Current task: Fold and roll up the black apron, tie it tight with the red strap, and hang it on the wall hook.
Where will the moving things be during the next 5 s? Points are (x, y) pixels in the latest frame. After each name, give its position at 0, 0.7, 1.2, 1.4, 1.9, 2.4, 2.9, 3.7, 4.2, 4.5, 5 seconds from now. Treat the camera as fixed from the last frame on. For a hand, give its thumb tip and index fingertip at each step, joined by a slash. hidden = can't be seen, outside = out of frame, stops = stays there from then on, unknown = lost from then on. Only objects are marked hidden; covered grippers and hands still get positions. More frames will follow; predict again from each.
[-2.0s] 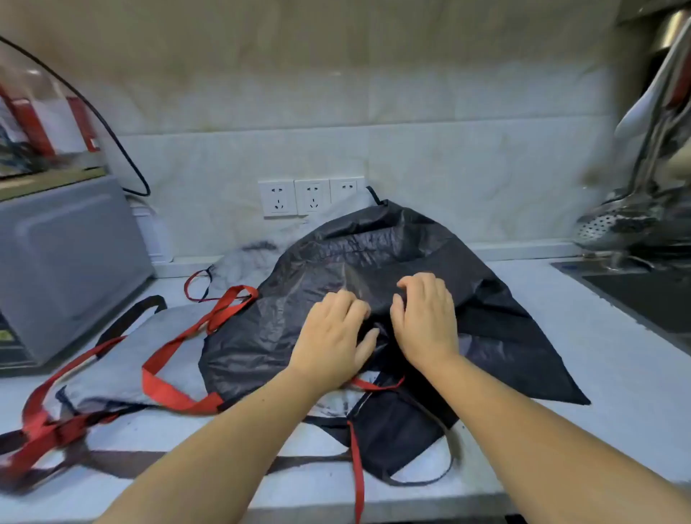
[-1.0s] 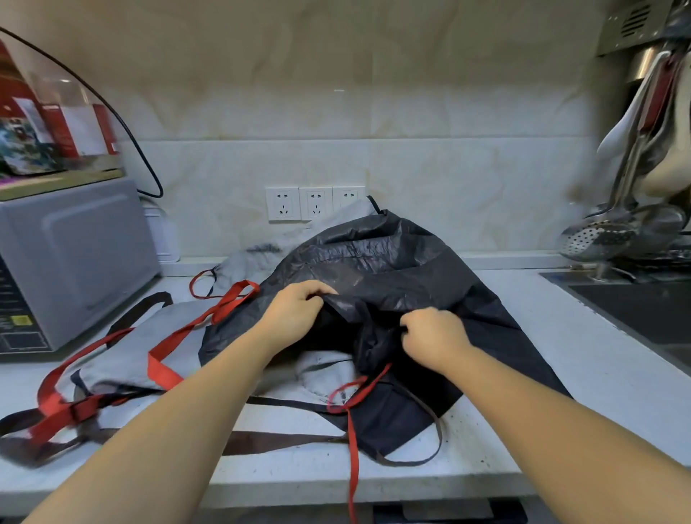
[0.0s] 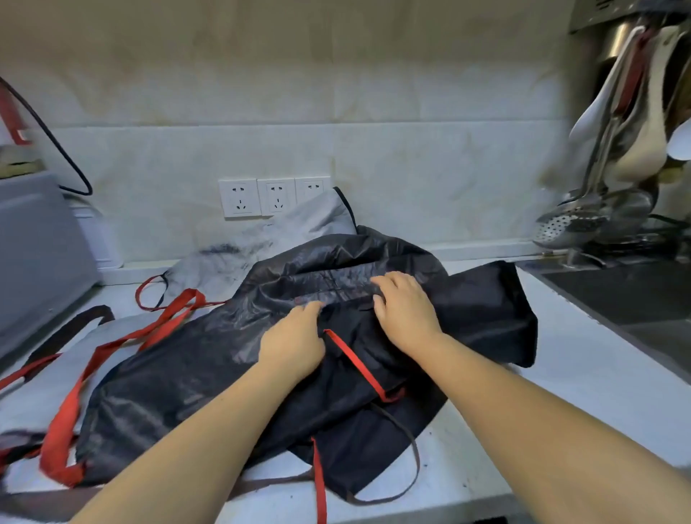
black apron with red straps: (340, 330) (349, 329) (320, 337) (319, 337) (317, 327) (325, 333) (323, 333) (347, 346) (343, 344) (333, 354) (336, 352)
left hand: (314, 331)/(321, 299) (334, 298)/(330, 331) (162, 299)/(184, 306) (223, 289)/(186, 250) (436, 359)/(412, 312) (429, 372)/(397, 306) (434, 355)/(413, 333) (476, 407)/(471, 392) (317, 386)/(298, 377) (296, 400)/(273, 423) (263, 405)/(239, 423)
right hand: (375, 293)/(373, 275) (417, 295)/(418, 293) (419, 296)/(418, 292) (402, 296)/(402, 285) (497, 284)/(512, 291) (529, 258)/(525, 285) (532, 308)/(552, 333) (466, 333)/(481, 316) (347, 343)/(352, 319) (361, 327)/(359, 315) (426, 337)/(433, 317)

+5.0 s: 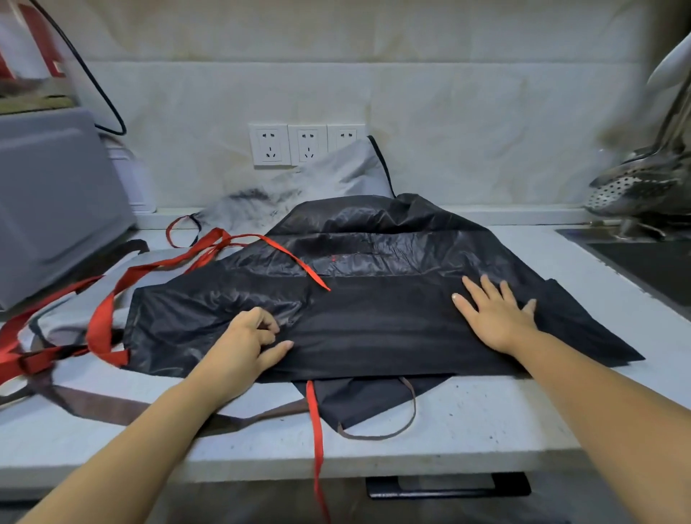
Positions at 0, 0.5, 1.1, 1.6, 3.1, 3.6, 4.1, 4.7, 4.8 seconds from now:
black apron with red straps: (362, 303) (351, 290) (343, 292) (352, 287) (353, 323) (349, 320) (350, 323) (359, 325) (355, 328)
left hand: (288, 346)/(264, 361) (328, 329)/(330, 299) (235, 312)/(206, 297) (319, 280)/(307, 259) (300, 255)/(306, 265) (289, 247)/(301, 246) (305, 257)/(273, 240) (349, 256)/(334, 265) (359, 265)/(347, 275)
right hand: (456, 295)/(465, 277) (351, 292)/(351, 267) (330, 309)/(333, 289) (334, 303)/(334, 296) (355, 284)/(344, 274) (376, 250)/(364, 214) (365, 291)/(364, 289) (366, 291)/(378, 303) (367, 290)/(378, 304)

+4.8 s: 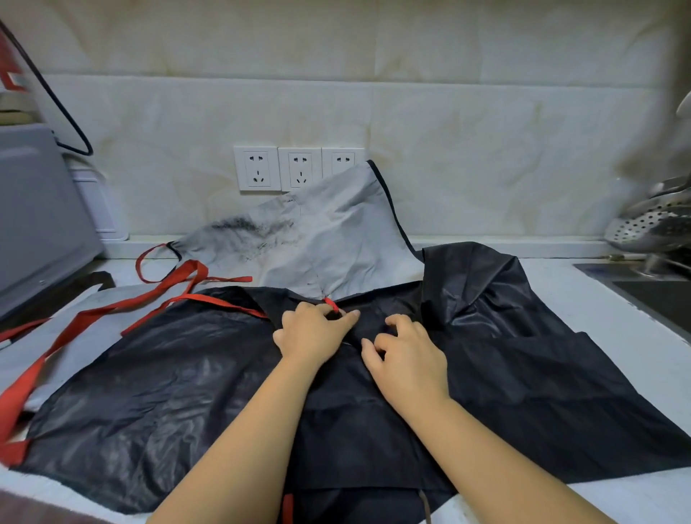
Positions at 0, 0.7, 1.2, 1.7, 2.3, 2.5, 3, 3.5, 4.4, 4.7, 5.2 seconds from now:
black apron with red straps: (351, 389) (356, 378) (351, 384) (346, 383) (372, 381) (369, 384) (372, 378) (371, 380) (365, 379) (369, 383) (363, 386)
left hand: (356, 310)/(342, 320) (121, 279)/(124, 286) (154, 298)/(142, 259) (295, 312)/(268, 290) (429, 298)/(434, 289) (444, 315)/(474, 295) (482, 347)/(506, 364) (459, 314)/(439, 288) (483, 317)/(447, 285) (484, 331)/(453, 299) (476, 340)/(447, 308)
right hand: (366, 343)/(378, 359) (380, 337)/(389, 342) (372, 337)/(382, 345) (365, 337)/(372, 345) (467, 308)/(464, 299) (514, 292)/(513, 290) (480, 244)/(505, 266) (560, 245)/(564, 253) (544, 290)/(541, 286) (498, 296)/(503, 274) (529, 297)/(541, 290)

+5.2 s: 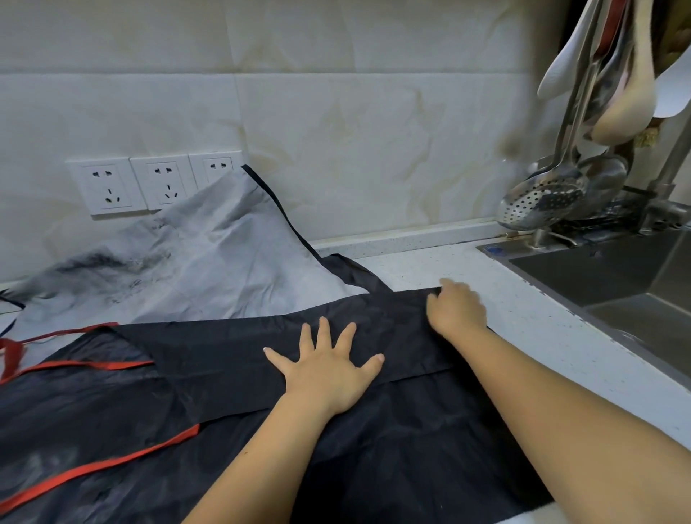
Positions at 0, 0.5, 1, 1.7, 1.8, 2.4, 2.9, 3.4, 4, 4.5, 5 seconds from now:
black apron with red straps: (270, 427) (267, 428) (259, 423) (266, 440) (268, 444) (260, 436) (266, 443) (255, 441) (250, 452) (254, 451) (257, 448)
left hand: (381, 353)/(353, 319) (382, 353)/(351, 319) (353, 361)/(341, 333) (359, 398)/(354, 369) (350, 412)/(353, 397) (341, 404)/(318, 387) (299, 382)/(313, 382) (70, 419)/(73, 390) outside outside outside
right hand: (433, 292)/(445, 281) (402, 289)/(408, 268) (380, 310)/(358, 281) (417, 353)/(403, 353) (428, 359)/(411, 359) (377, 345)/(396, 318) (320, 333)/(328, 309) (245, 376)/(250, 345) (248, 382)/(251, 350) stops

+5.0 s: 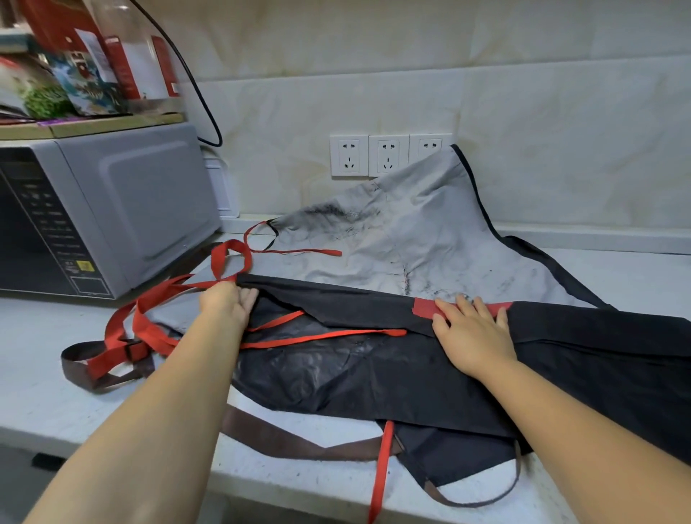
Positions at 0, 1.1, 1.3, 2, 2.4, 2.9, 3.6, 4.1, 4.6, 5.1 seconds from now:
black apron with red straps: (434, 365) (435, 356) (436, 353) (436, 325) (433, 330) (425, 329) (430, 328) (421, 332) (423, 331) (428, 332)
left hand: (234, 289)/(234, 281) (353, 397)/(408, 362) (349, 364)/(394, 367) (374, 306)/(383, 285) (416, 338)/(412, 313) (247, 320)/(246, 303) (470, 330)/(470, 302) (498, 343)/(480, 316) (673, 360)/(655, 340) (640, 333)/(645, 314)
right hand: (439, 313)/(438, 294) (455, 434)/(410, 360) (471, 409)/(428, 374) (523, 328)/(515, 328) (408, 317)/(410, 298) (398, 324)/(406, 301) (513, 308)/(503, 291) (650, 340)/(651, 323) (690, 349)/outside (666, 341)/(658, 342)

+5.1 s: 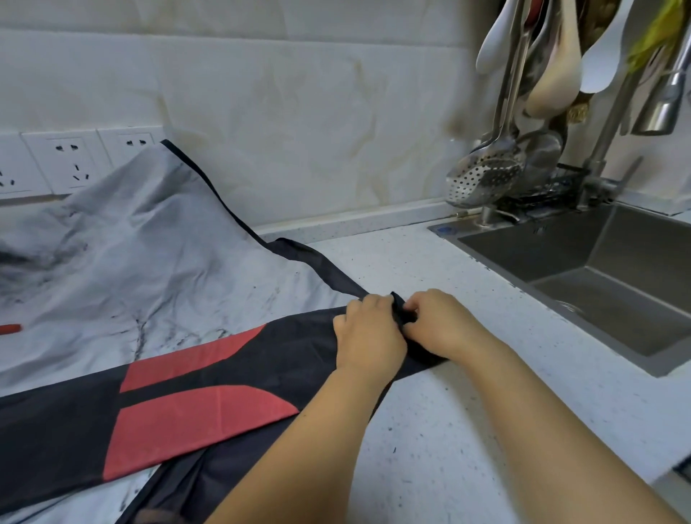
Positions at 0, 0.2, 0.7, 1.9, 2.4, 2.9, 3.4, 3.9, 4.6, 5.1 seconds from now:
black apron with red straps: (173, 405) (171, 405) (171, 405) (171, 402) (170, 403) (152, 405) (148, 406) (147, 407) (145, 405) (134, 410)
left hand: (390, 317)/(392, 295) (392, 324)/(404, 295) (381, 319)/(391, 300) (369, 315)/(383, 309) (366, 323)/(371, 321) (337, 366)/(337, 331) (338, 365)/(337, 330) (339, 367)/(337, 336) (322, 363)/(306, 320) (322, 374)/(317, 347)
right hand: (408, 319)/(405, 319) (416, 312)/(414, 321) (412, 312)/(412, 322) (392, 316)/(384, 312) (387, 323)/(386, 318) (371, 329)/(390, 329) (345, 322)/(353, 330) (341, 322)/(340, 317) (329, 337)/(340, 327) (310, 328)/(313, 335)

